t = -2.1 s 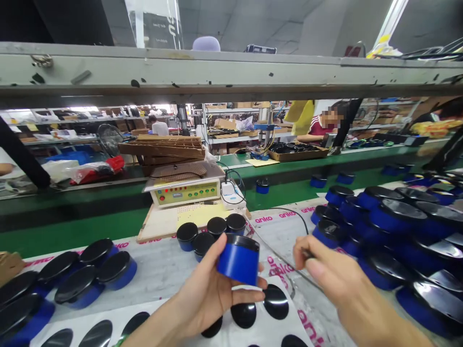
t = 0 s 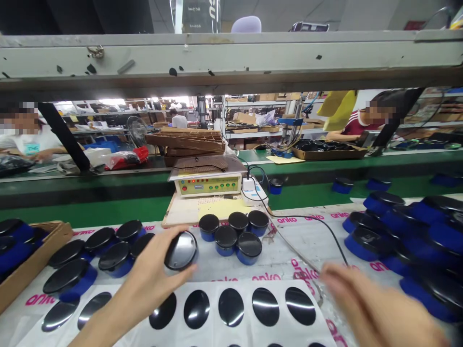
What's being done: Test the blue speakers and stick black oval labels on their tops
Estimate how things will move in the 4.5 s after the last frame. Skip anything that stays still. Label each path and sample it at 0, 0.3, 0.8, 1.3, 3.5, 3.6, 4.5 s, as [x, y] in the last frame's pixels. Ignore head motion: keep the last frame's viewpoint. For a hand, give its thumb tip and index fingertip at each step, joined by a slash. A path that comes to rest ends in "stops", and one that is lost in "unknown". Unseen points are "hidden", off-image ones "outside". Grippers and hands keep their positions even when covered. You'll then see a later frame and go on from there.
blue speaker with black top: [181, 251] [206, 252] hidden hidden [203, 250] stops
blue speaker with black top: [276, 186] [276, 186] [265, 180] [212, 272] [277, 266] [284, 253] [271, 247]
blue speaker with black top: hidden hidden hidden hidden [330, 184] [330, 184] [225, 251]
black test cable: hidden [314, 205] [303, 210] [301, 224] hidden hidden [312, 255]
left hand: [199, 265]/[195, 233] [204, 263]/[214, 236] [212, 226]/[225, 214] [196, 240]/[229, 249] [276, 281]/[273, 241] [289, 276]/[286, 241] [215, 233]/[237, 227]

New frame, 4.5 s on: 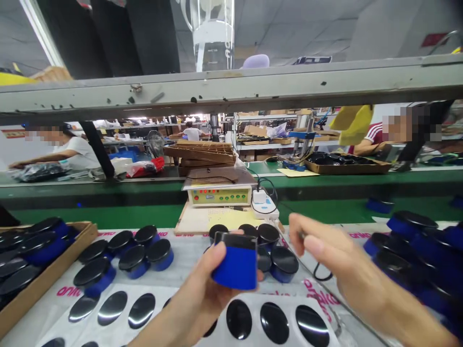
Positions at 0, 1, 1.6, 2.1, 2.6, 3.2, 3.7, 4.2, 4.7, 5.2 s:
blue speaker with black top: [263, 262] [263, 262] [263, 262] [263, 262] [263, 262] [257, 260] [276, 266] [236, 271] [144, 267] [62, 278]
blue speaker with black top: [284, 264] [284, 264] [284, 264] [284, 264] [284, 264] [284, 265] [299, 268] [294, 267] [290, 266] [286, 265]
blue speaker with black top: [236, 261] [212, 311] [233, 304] [235, 305] [200, 288] [249, 292] stops
black test cable: hidden [293, 257] [285, 251] [278, 249] [289, 248] [301, 248] stops
left hand: [227, 242]/[247, 239] [213, 338]/[214, 267] [253, 326]/[256, 297] [232, 320]/[238, 319] [211, 309]/[213, 270] [261, 270]/[254, 248] [282, 283]/[282, 252] [236, 285]/[234, 233] [148, 273]/[134, 241] [89, 267]/[77, 246]
right hand: [287, 244]/[293, 263] [248, 311]/[267, 332] [260, 303]/[256, 315] [265, 316]/[252, 308] unknown

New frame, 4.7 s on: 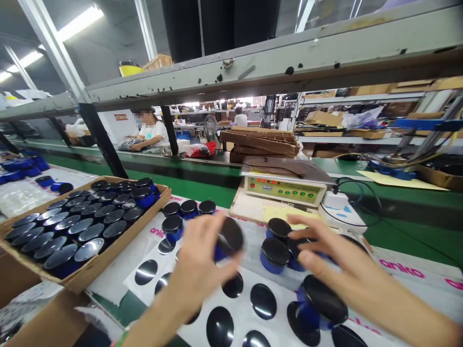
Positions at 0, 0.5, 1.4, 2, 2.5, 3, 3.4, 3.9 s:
blue speaker with black top: [229, 238] [160, 224] [155, 224] stops
blue speaker with black top: [388, 300] [378, 295] [378, 295] [378, 295] [378, 295] [378, 295] [379, 297] [381, 299]
blue speaker with black top: [320, 303] [320, 303] [320, 303] [320, 303] [320, 303] [333, 294] [338, 266] [343, 273]
blue speaker with black top: [321, 241] [321, 241] [305, 252] [195, 247] [182, 230] [181, 237] stops
left hand: [227, 244]/[218, 212] [173, 221]/[166, 203] [332, 286]/[311, 221] [201, 256]/[196, 232] [197, 240]/[193, 218] [282, 229]/[274, 215] [311, 239]/[318, 234] [284, 282]/[289, 231]
right hand: [302, 248]/[294, 223] [331, 253]/[322, 231] [321, 254]/[310, 225] outside/[216, 314] outside/[222, 341] [339, 309]/[320, 275] [337, 282]/[324, 253] [359, 251]/[345, 234]

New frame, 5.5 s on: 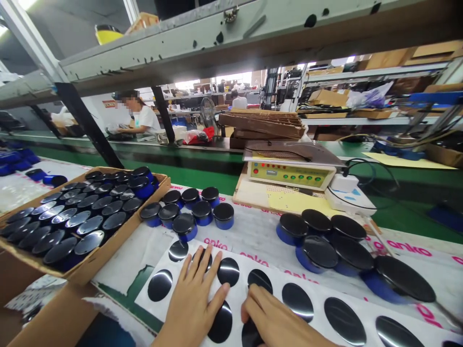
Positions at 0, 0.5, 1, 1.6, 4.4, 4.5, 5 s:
blue speaker with black top: [224, 215] [224, 215] [275, 329] [276, 327] [207, 176] stops
blue speaker with black top: [210, 196] [210, 196] [210, 196] [210, 196] [291, 327] [287, 324] [289, 322]
black oval label: hidden hidden [323, 344] [282, 330] [206, 173] stops
black oval label: hidden hidden hidden hidden hidden [304, 315] [281, 300]
left hand: [222, 283]/[223, 252] [224, 238]/[221, 213] outside/[268, 288] outside/[265, 277] outside/[279, 275] outside/[279, 274] outside/[282, 276]

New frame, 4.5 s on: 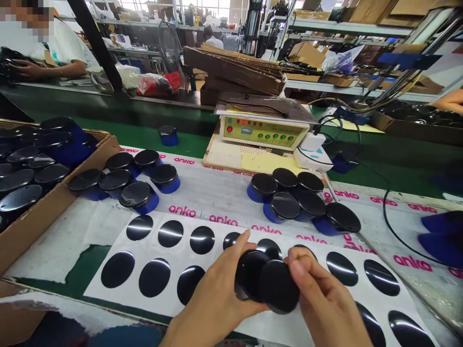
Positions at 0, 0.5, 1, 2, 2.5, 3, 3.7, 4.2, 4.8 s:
blue speaker with black top: [262, 187] [262, 187] [262, 187] [262, 187] [259, 185] [249, 187] [249, 192] stops
blue speaker with black top: [252, 275] [256, 275] [256, 274] [177, 128] [169, 129] stops
blue speaker with black top: [343, 162] [343, 162] [343, 162] [343, 162] [343, 162] [356, 152] outside hidden hidden
black oval label: [279, 285] [258, 275] [258, 273] [187, 155] [168, 124] stops
left hand: [266, 307]/[248, 231] [266, 308]/[250, 232] [268, 303]/[253, 234] [201, 132]/[194, 122] [260, 202]/[277, 174] [252, 196]/[256, 177] [237, 200]/[248, 181] [241, 198]/[249, 184] [236, 197]/[250, 183]
right hand: [290, 266]/[290, 279] [272, 258]/[274, 274] [271, 262]/[277, 276] [305, 238]/[308, 216] [297, 198]/[298, 178] [351, 157]/[356, 145] outside unknown

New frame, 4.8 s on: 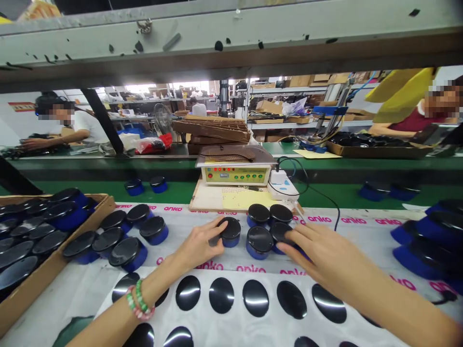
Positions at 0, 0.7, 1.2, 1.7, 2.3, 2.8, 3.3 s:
blue speaker with black top: [229, 231] [160, 244] stops
blue speaker with black top: [259, 242] [214, 224] [204, 279] [234, 320] [212, 337] [256, 343] [260, 342]
black oval label: hidden hidden hidden outside outside outside [256, 335]
left hand: [217, 239]/[228, 223] [165, 251]/[170, 229] [209, 303]/[192, 257] [235, 336]/[225, 278] outside/[216, 302] outside/[256, 304] outside/[251, 299]
right hand: [280, 242]/[284, 242] [213, 231]/[203, 219] [216, 285]/[202, 248] outside/[270, 287] outside [295, 331]/outside [269, 321]/[282, 343]

